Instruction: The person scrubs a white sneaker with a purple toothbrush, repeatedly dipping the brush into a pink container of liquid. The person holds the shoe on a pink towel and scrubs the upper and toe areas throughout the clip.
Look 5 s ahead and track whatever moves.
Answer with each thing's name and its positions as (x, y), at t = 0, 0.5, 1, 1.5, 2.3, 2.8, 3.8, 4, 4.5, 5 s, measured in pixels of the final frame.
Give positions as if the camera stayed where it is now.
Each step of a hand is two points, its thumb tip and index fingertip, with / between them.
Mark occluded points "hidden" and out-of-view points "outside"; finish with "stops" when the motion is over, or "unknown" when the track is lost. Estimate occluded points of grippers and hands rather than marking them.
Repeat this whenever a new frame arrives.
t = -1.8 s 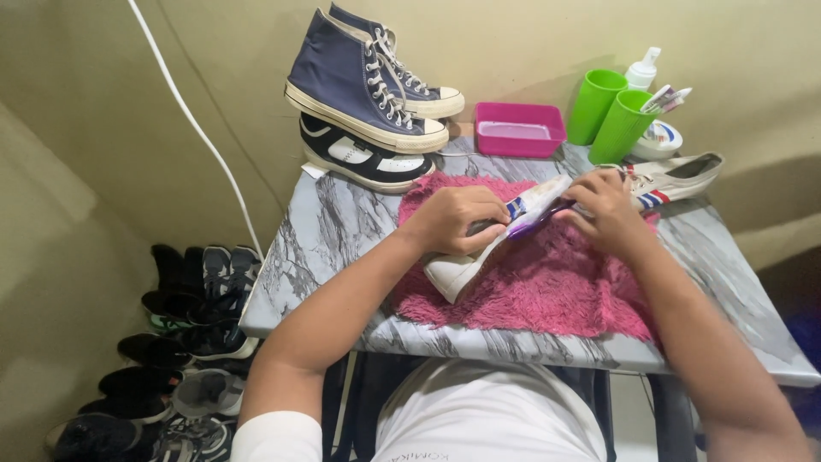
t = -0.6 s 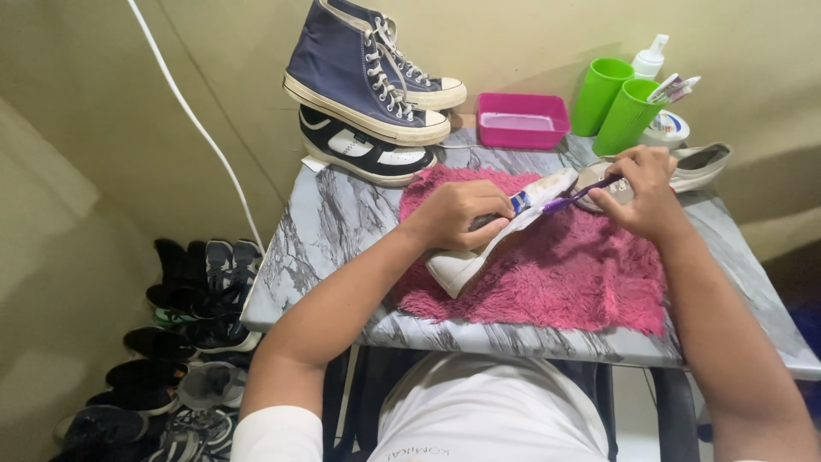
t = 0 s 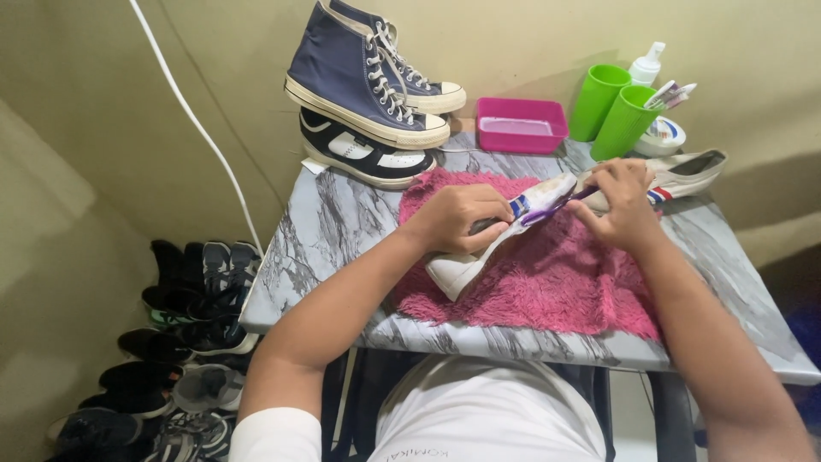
white sneaker with red and blue stripes: (500, 235) (500, 235) (500, 234) (504, 237) (501, 209) stops
purple toothbrush: (564, 203) (555, 215) (567, 200) (590, 191) (564, 155) (557, 162) (549, 187) (549, 190) (541, 195) (527, 210)
left hand: (506, 227)/(504, 224) (506, 227)/(504, 225) (505, 227)/(503, 224) (508, 223)/(503, 200) (495, 172)/(503, 157) (502, 217)/(503, 207) (496, 214)/(499, 210) stops
right hand: (565, 205)/(586, 191) (569, 203)/(584, 195) (574, 193)/(587, 187) (567, 211)/(587, 192) (547, 167)/(562, 162) (542, 170)/(555, 167) (544, 195)/(556, 184) (556, 195)/(554, 182) (551, 194)/(546, 184) (529, 214)/(533, 202)

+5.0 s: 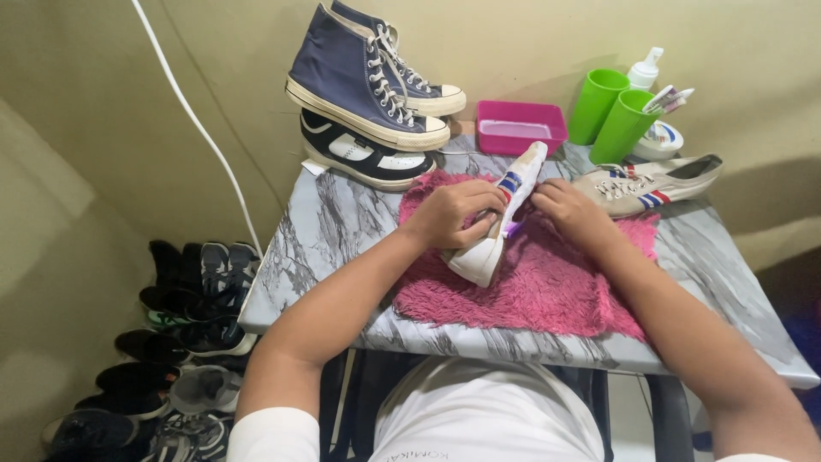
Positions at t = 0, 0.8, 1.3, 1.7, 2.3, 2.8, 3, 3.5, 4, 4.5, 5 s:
purple toothbrush: (527, 213) (535, 201) (545, 195) (550, 191) (521, 225) (520, 237) (549, 193) (555, 189) (546, 195) (522, 247) (525, 235)
left hand: (496, 217)/(500, 215) (492, 218)/(498, 215) (494, 217)/(500, 214) (484, 216)/(497, 214) (483, 218)/(498, 215) (485, 218)/(498, 217) (486, 216)/(496, 217) (485, 215)/(496, 212) (490, 212)/(508, 192) stops
right hand: (529, 217)/(534, 205) (543, 206)/(542, 197) (548, 208)/(548, 196) (548, 208)/(549, 192) (526, 229)/(521, 216) (526, 232)/(519, 217) (557, 199)/(553, 190) (558, 197)/(556, 189) (556, 206)/(550, 192) (524, 235)/(525, 221) (530, 236)/(541, 218)

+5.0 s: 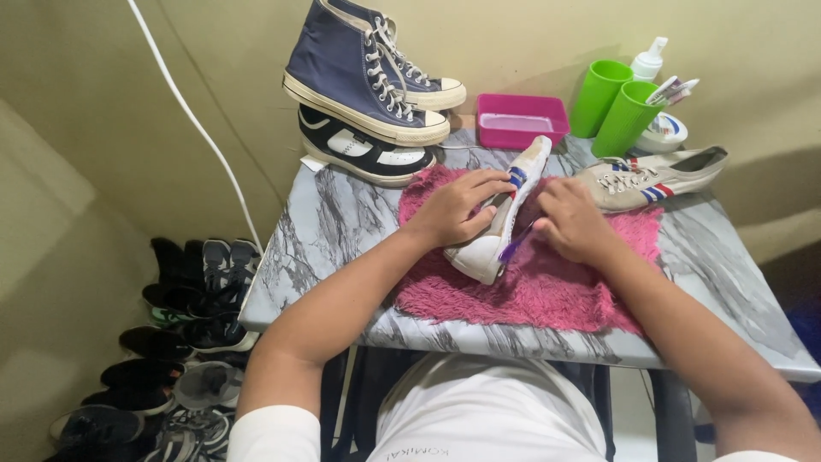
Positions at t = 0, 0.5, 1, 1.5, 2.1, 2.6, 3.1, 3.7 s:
purple toothbrush: (527, 231) (541, 226) (535, 229) (518, 250) (541, 223) (542, 217) (538, 233) (525, 251)
right hand: (533, 232)/(543, 214) (543, 225)/(565, 204) (541, 218)/(569, 205) (522, 235)/(541, 223) (557, 202)/(569, 198) (559, 194)/(569, 196) (551, 211)/(561, 209) (539, 229)/(546, 227)

